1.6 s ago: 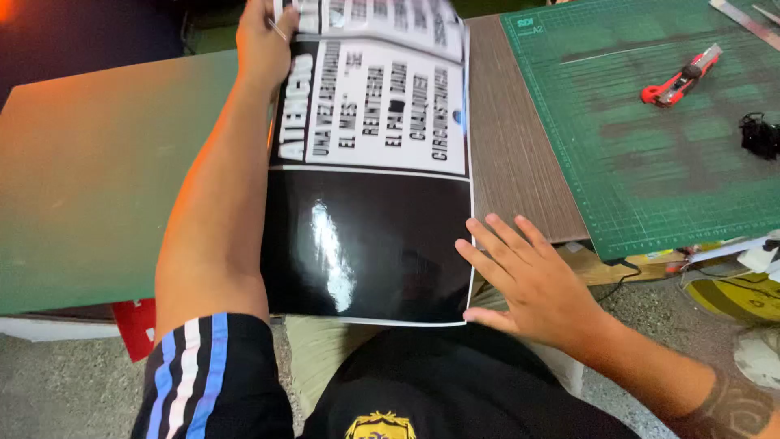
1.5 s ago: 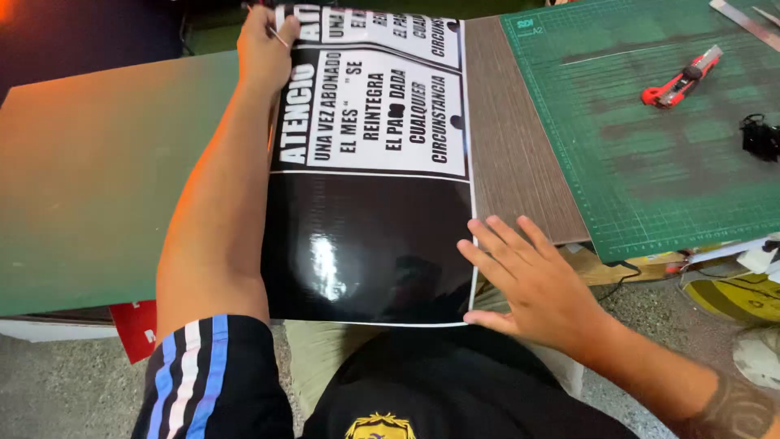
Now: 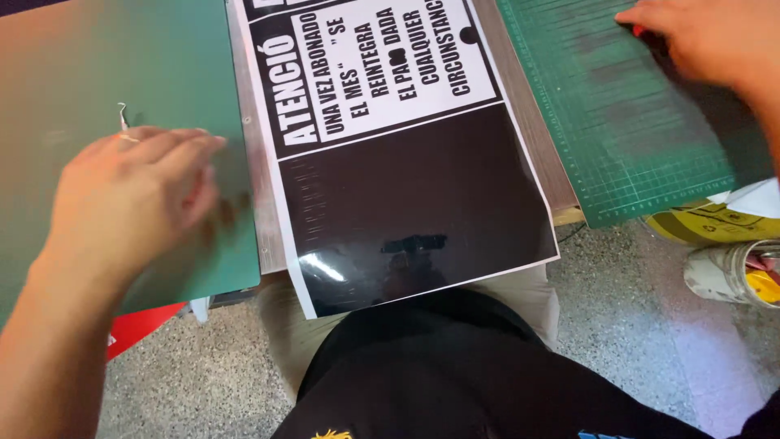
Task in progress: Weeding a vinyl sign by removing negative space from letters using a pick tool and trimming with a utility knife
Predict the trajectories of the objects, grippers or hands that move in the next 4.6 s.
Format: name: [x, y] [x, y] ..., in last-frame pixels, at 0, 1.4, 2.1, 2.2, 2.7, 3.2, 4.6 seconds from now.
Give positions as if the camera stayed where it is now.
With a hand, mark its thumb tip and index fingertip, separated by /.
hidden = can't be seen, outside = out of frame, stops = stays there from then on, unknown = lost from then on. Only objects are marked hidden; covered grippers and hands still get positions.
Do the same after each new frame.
red and black utility knife: [641, 29] [479, 74] [480, 75] [477, 74] [457, 81] [429, 87] [344, 118]
left hand: [197, 166]/[211, 148] [430, 113]/[465, 83] [426, 119]/[466, 87] [423, 117]/[463, 87] [408, 117]/[452, 89] [385, 124]/[429, 96] [313, 147]/[355, 121]
right hand: [662, 36]/[630, 13] [491, 125]/[478, 70] [492, 111]/[476, 70] [490, 115]/[477, 71] [492, 114]/[479, 68] [491, 117]/[479, 69] [496, 118]/[483, 70]

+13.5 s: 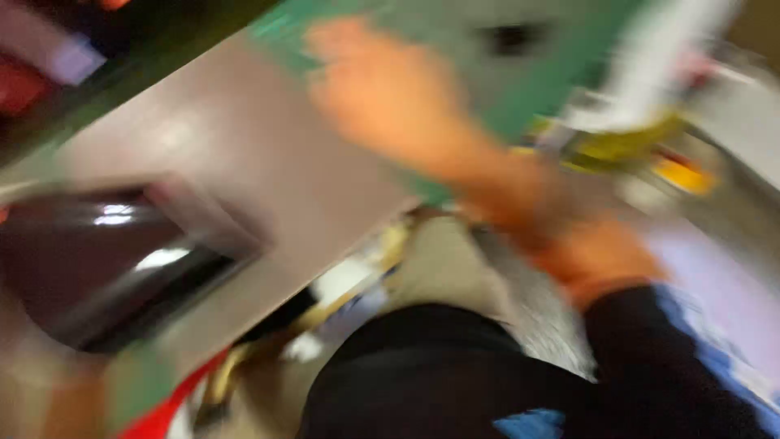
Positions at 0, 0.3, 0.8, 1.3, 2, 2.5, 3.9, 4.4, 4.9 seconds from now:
black vinyl sheet: [122, 262] [143, 272] [126, 262] [173, 241] [105, 226] [192, 264] [208, 249] [200, 275] [222, 238]
metal weeding pick: hidden hidden hidden [288, 206] [221, 289] [217, 434] [56, 333] [17, 320] [25, 314]
left hand: [62, 177]/[20, 157] outside outside [226, 308]/[165, 268] [230, 298]/[218, 274] [257, 405]/[232, 398] [95, 292]/[91, 290] [34, 286]/[44, 274] [48, 286]/[41, 287]
right hand: [324, 90]/[320, 52] [277, 280]/[248, 263] [246, 359]/[221, 325] [289, 212]/[288, 217] [265, 293]/[218, 245] [239, 224]/[255, 176] [198, 275]/[159, 254] [196, 259]/[156, 220] [187, 239]/[137, 234]

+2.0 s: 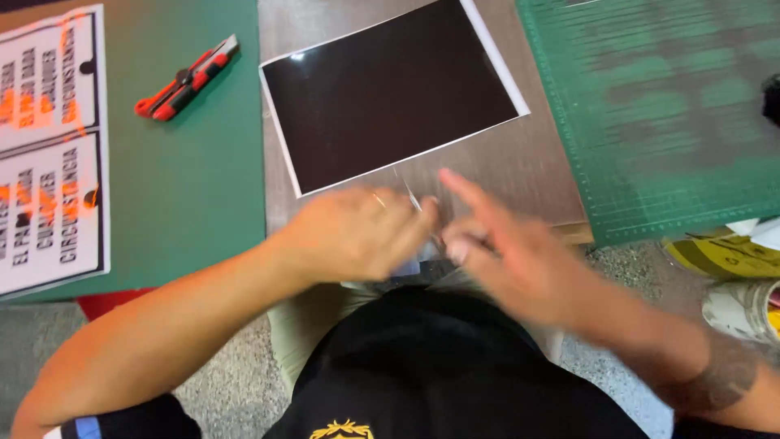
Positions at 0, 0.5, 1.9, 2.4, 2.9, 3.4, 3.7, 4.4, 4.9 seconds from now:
black vinyl sheet: [390, 95] [395, 165] [409, 158] [382, 170] [423, 155] [418, 168] stops
metal weeding pick: [423, 213] [333, 317] [277, 142] [264, 112] [270, 111] [288, 145] [300, 158] [300, 155] [276, 122]
left hand: [425, 228]/[430, 200] [374, 322]/[361, 300] [317, 130]/[317, 128] [288, 94]/[299, 90] [295, 101]/[291, 99] [311, 133]/[311, 134] [315, 149]/[319, 144] [316, 149]/[315, 146] [303, 109]/[298, 113]
right hand: [456, 248]/[444, 174] [456, 163]/[492, 129] [385, 175]/[371, 135] [392, 161]/[390, 105] [403, 141]/[372, 107] [385, 177]/[378, 137] [390, 182]/[373, 132] [390, 179]/[373, 129] [388, 162]/[371, 132]

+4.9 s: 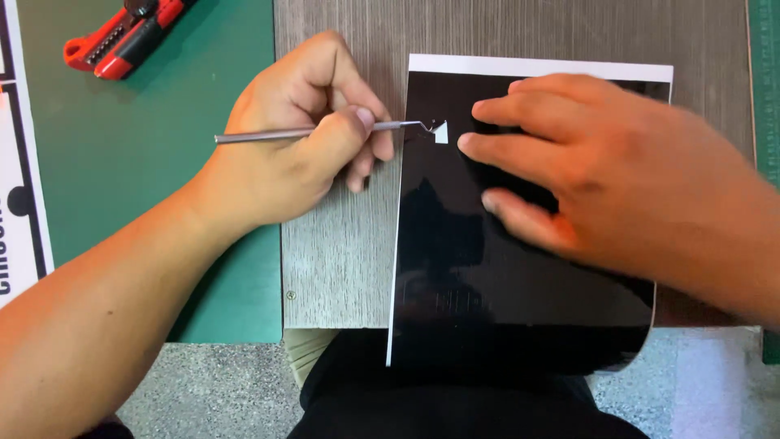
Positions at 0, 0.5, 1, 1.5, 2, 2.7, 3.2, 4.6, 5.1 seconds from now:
metal weeding pick: [323, 130] [327, 167] [344, 189] [315, 152] [343, 151] [349, 160] [354, 197] [342, 192] [335, 162]
black vinyl letter A scrap: [434, 127] [440, 130] [437, 133] [437, 128] [445, 130] [443, 119] [451, 89] outside outside
left hand: [369, 108]/[362, 118] [353, 155]/[362, 150] [347, 168]/[384, 180] [356, 150]/[367, 154] [367, 152]/[378, 151] [367, 158]/[375, 157] [365, 178]/[392, 187] [384, 184]/[407, 183] [369, 159]/[390, 167]
right hand: [491, 201]/[470, 147] [447, 116]/[456, 118] [448, 107]/[458, 117] [460, 102]/[461, 120] [463, 115]/[464, 115] [462, 96]/[469, 110] [461, 83]/[463, 80] outside outside

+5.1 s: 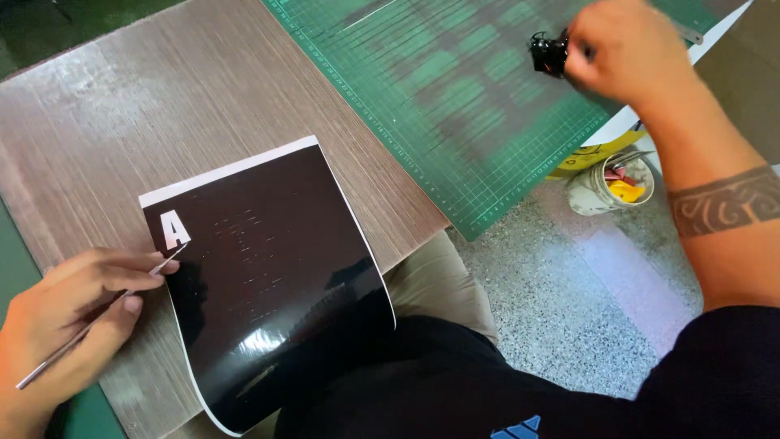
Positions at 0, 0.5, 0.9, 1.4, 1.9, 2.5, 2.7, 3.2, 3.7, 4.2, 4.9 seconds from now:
metal weeding pick: [104, 313] [103, 321] [126, 305] [137, 307] [115, 291] [72, 266] [68, 262] [33, 262] [53, 292] [136, 309] [160, 313]
black vinyl letter T scrap: hidden hidden hidden hidden [191, 243] [167, 228] [169, 227] [172, 221] [181, 244] [229, 235] hidden
left hand: [136, 294]/[161, 289] [135, 292]/[155, 287] [150, 287]/[161, 282] [155, 283]/[159, 285] [144, 271]/[149, 270] [100, 238]/[95, 248] [97, 237]/[91, 244] [62, 241]/[53, 242] [78, 266]/[74, 271] [161, 291]/[170, 284] [179, 294]/[181, 298]
right hand: [570, 46]/[577, 39] [453, 41]/[459, 58] [255, 276]/[225, 258] [252, 265]/[223, 252] [258, 268]/[223, 249] [261, 280]/[233, 266] [259, 277]/[235, 267] [256, 279]/[233, 269] [245, 236]/[208, 206] [246, 235]/[242, 233] [283, 264]/[258, 258]

